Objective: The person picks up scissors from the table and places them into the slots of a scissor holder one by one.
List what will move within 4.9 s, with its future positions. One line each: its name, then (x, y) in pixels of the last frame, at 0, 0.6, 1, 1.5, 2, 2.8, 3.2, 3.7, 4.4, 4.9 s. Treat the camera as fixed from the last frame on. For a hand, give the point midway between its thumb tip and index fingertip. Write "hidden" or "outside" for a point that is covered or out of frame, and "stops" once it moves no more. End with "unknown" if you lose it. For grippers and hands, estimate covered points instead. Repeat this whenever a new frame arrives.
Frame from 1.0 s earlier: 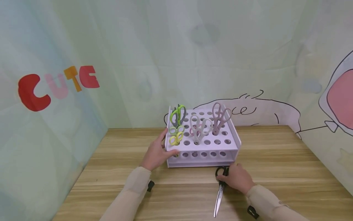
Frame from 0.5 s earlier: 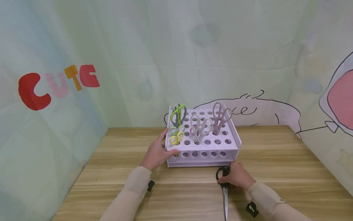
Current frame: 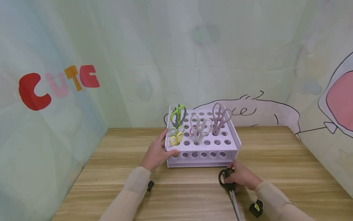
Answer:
black-handled scissors: (231, 188) (231, 180) (232, 166) (234, 148) (233, 135) (235, 120) (234, 119) (230, 124) (223, 133) (219, 139)
right hand: (219, 175) (220, 166) (223, 152) (228, 133) (229, 121) (232, 108) (232, 108) (227, 114) (219, 123) (216, 130)

